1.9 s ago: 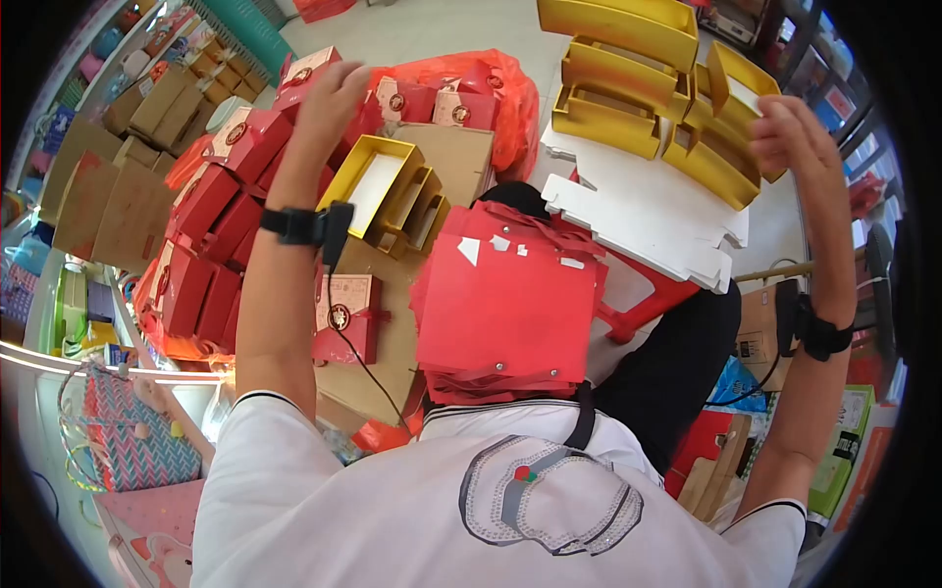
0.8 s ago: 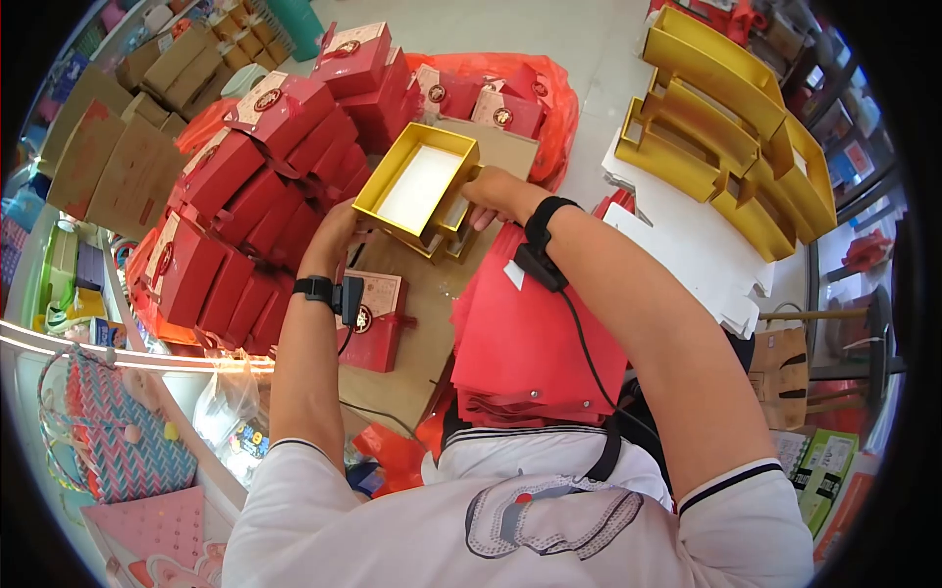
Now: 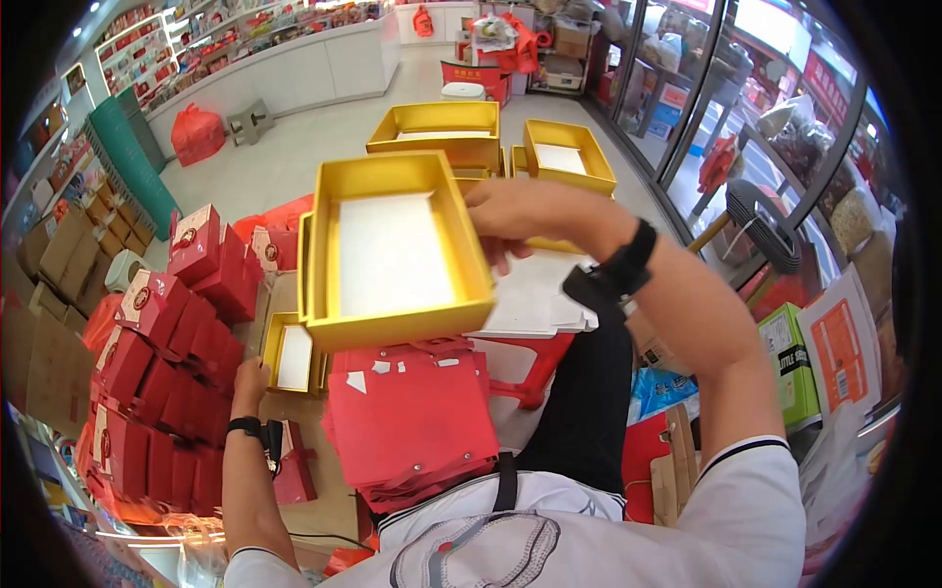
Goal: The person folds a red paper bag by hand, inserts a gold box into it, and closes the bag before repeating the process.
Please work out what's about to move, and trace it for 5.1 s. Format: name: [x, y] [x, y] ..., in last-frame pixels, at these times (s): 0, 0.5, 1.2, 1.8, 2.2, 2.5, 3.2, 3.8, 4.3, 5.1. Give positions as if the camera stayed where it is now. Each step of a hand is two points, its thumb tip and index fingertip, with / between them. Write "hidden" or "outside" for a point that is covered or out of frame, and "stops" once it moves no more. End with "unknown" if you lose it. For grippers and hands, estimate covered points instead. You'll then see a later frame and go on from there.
pair of stacked gold boxes: [395, 247] [607, 120] [575, 124] [575, 138] stops
gold box with white bottom: [291, 354] [269, 318] [354, 108] [445, 122] stops
gold box with white bottom: [318, 372] [318, 372] [318, 372] [318, 372] [318, 372] [295, 362] [400, 304] [517, 294] stops
assembled red gift bag: [291, 463] [291, 463] [291, 463] [291, 463] [291, 463] [291, 463] [291, 463] [291, 463] [293, 406] [313, 288]
left hand: [263, 364]/[263, 367] [236, 336]/[237, 343] [296, 126]/[301, 144] [386, 86]/[374, 90] [267, 331]/[252, 327] [270, 369]/[262, 371] [336, 307]/[328, 319] [240, 444]/[224, 450] [277, 420]/[278, 429] [314, 314]/[319, 322]
right hand: [451, 228]/[471, 253] [637, 129]/[641, 148] [621, 127]/[624, 150] [673, 141]/[659, 154] [555, 258]/[551, 275] [464, 320]/[468, 333] [459, 360]/[460, 328] [564, 318]/[563, 296] [511, 358]/[510, 348] [481, 383]/[488, 369]

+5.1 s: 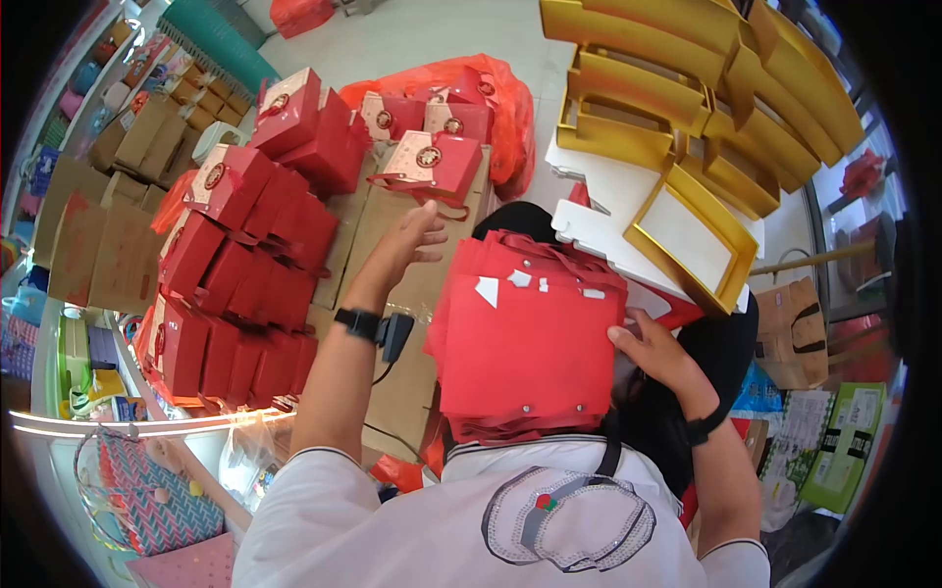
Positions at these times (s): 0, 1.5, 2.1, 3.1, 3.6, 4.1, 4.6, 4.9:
red paper gift bag: [530, 345] [510, 332] [506, 281] [499, 291] [505, 302] [518, 312] [529, 307] [553, 331]
left hand: [431, 203]/[435, 209] [436, 313]/[418, 284] [389, 274]/[396, 244] [425, 273]/[430, 238] [447, 287]/[459, 249] [464, 289]/[482, 260] [474, 281]/[427, 218] [525, 326]/[445, 238]
right hand: [612, 332]/[618, 312] [604, 317]/[597, 320] [645, 247]/[627, 237] [581, 295]/[580, 258] [526, 309]/[520, 271] [517, 299]/[515, 266] [528, 287]/[518, 266] [500, 309]/[485, 294]

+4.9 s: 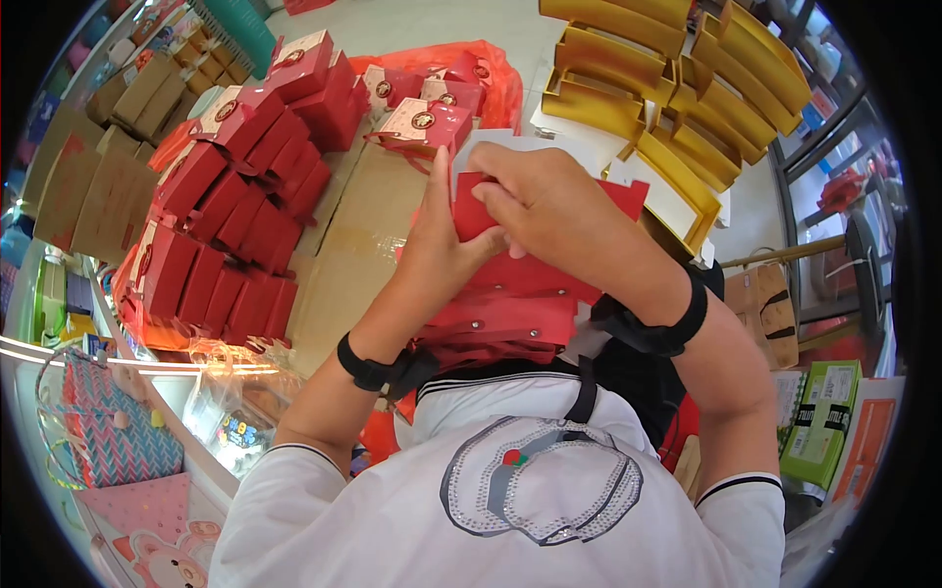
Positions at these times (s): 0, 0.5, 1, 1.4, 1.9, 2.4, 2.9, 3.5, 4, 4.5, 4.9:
red paper gift bag: [533, 235] [491, 199] [492, 189] [501, 203] [495, 215] [507, 224] [516, 226] [495, 222] [497, 217] [494, 220] [493, 227]
left hand: [508, 231]/[443, 148] [436, 189]/[446, 172] [435, 186]/[439, 169] [424, 159]/[445, 144] [428, 174]/[430, 163] [506, 190]/[483, 191] [503, 192]/[492, 179] [413, 186]/[424, 163] [434, 175]/[438, 151] [440, 195]/[447, 185] [444, 196]/[453, 185]
right hand: [490, 189]/[478, 179] [563, 194]/[571, 167] [567, 182]/[572, 154] [585, 164]/[555, 153] [566, 176]/[550, 165] [555, 188]/[549, 170] [562, 177]/[538, 172] [556, 185]/[549, 173] [549, 175]/[536, 156] [541, 196]/[540, 184] [542, 204]/[537, 192]

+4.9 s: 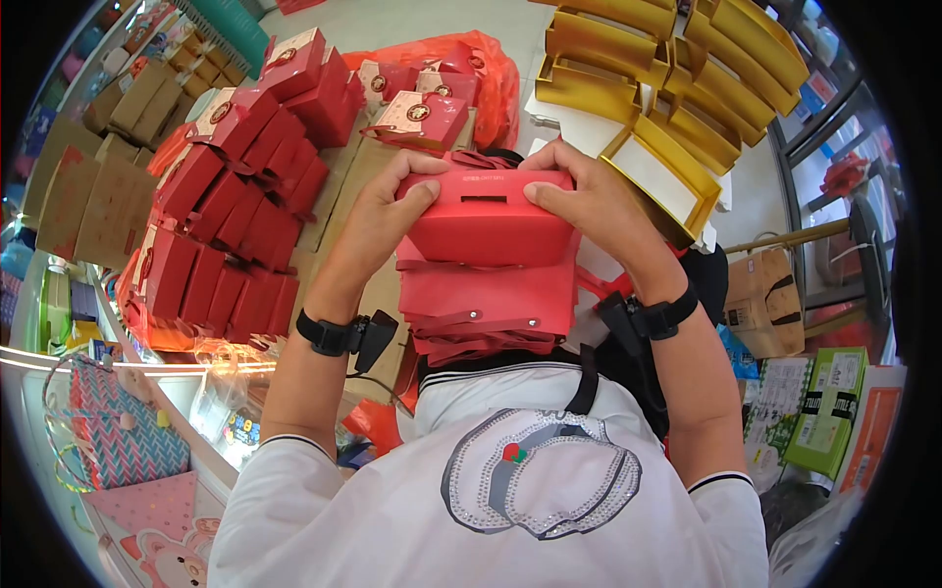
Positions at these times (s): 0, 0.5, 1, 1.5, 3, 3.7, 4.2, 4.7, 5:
gold box with white bottom: [659, 176] [659, 176] [659, 176] [659, 176] [659, 176] [659, 176] [656, 182] [613, 160] [604, 164]
red paper gift bag: [486, 215] [489, 216] [496, 212] [482, 206] [443, 130] [458, 168] [461, 163] stops
left hand: [436, 185]/[445, 175] [446, 182]/[449, 178] [457, 172]/[466, 153] [417, 128]/[436, 130] [388, 139]/[411, 126] [400, 155]/[452, 156] [399, 148]/[449, 155] [397, 145]/[444, 144] [394, 149]/[437, 146]
right hand: [534, 190]/[529, 179] [533, 192]/[520, 184] [525, 182]/[524, 163] [522, 233]/[534, 159] [546, 170]/[560, 118] [723, 185]/[736, 186] [715, 195]/[720, 199] [682, 206]/[690, 211] [674, 206]/[687, 208]

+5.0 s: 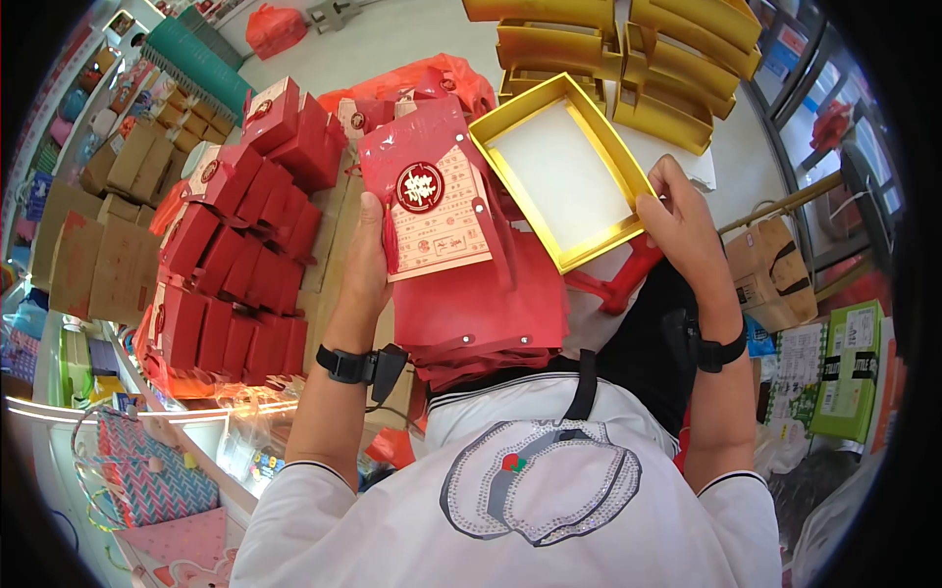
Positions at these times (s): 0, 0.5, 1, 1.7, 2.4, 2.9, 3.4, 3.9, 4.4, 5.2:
gold box with white bottom: [562, 172] [546, 151] [527, 146] hidden hidden hidden hidden hidden hidden hidden
red paper gift bag: [428, 190] [445, 193] [443, 191] [434, 162] [406, 139] [399, 138] [399, 145] stops
left hand: [363, 192]/[407, 181] [388, 199]/[424, 186] [389, 202]/[413, 185] [393, 174]/[401, 153] [365, 162]/[326, 130] [342, 153]/[336, 125] [343, 145]/[353, 124] [368, 167]/[355, 144] [335, 157]/[347, 145] [387, 185]/[364, 133]
right hand: [643, 198]/[657, 198] [610, 171]/[624, 177] [594, 153]/[600, 160] [484, 173]/[476, 173] [456, 129]/[443, 134] [445, 128]/[434, 129] [449, 134]/[436, 139] [445, 142]/[440, 142] [449, 139]/[443, 142] [436, 170]/[436, 153]

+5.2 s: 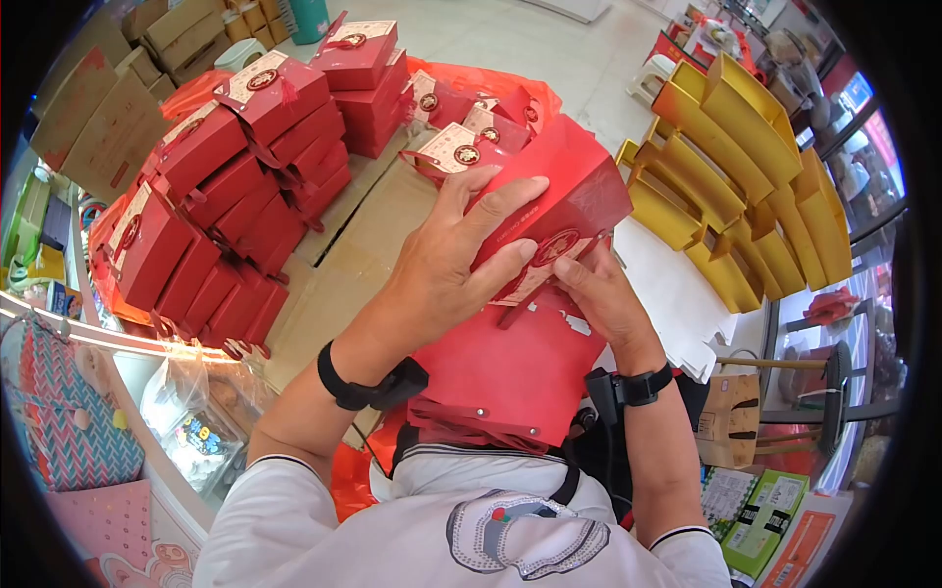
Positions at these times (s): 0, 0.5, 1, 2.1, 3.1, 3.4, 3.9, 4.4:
gold box with white bottom: hidden hidden hidden hidden hidden hidden [542, 309] [552, 278]
red paper gift bag: [542, 210] [536, 220] [547, 260] [552, 288] [562, 284] [557, 283] [527, 242] [517, 212]
left hand: [523, 251]/[539, 183] [493, 253]/[522, 182] [508, 292]/[548, 232] [538, 310]/[570, 273] [552, 300]/[562, 249] [549, 300]/[550, 228] [484, 197]/[480, 206] [468, 186]/[495, 206]
right hand: [563, 252]/[550, 218] [592, 240]/[568, 207] [596, 274]/[597, 201] [568, 317]/[574, 241] [575, 310]/[584, 239] [580, 300]/[585, 237] [624, 227]/[593, 202] [558, 238]/[586, 187]

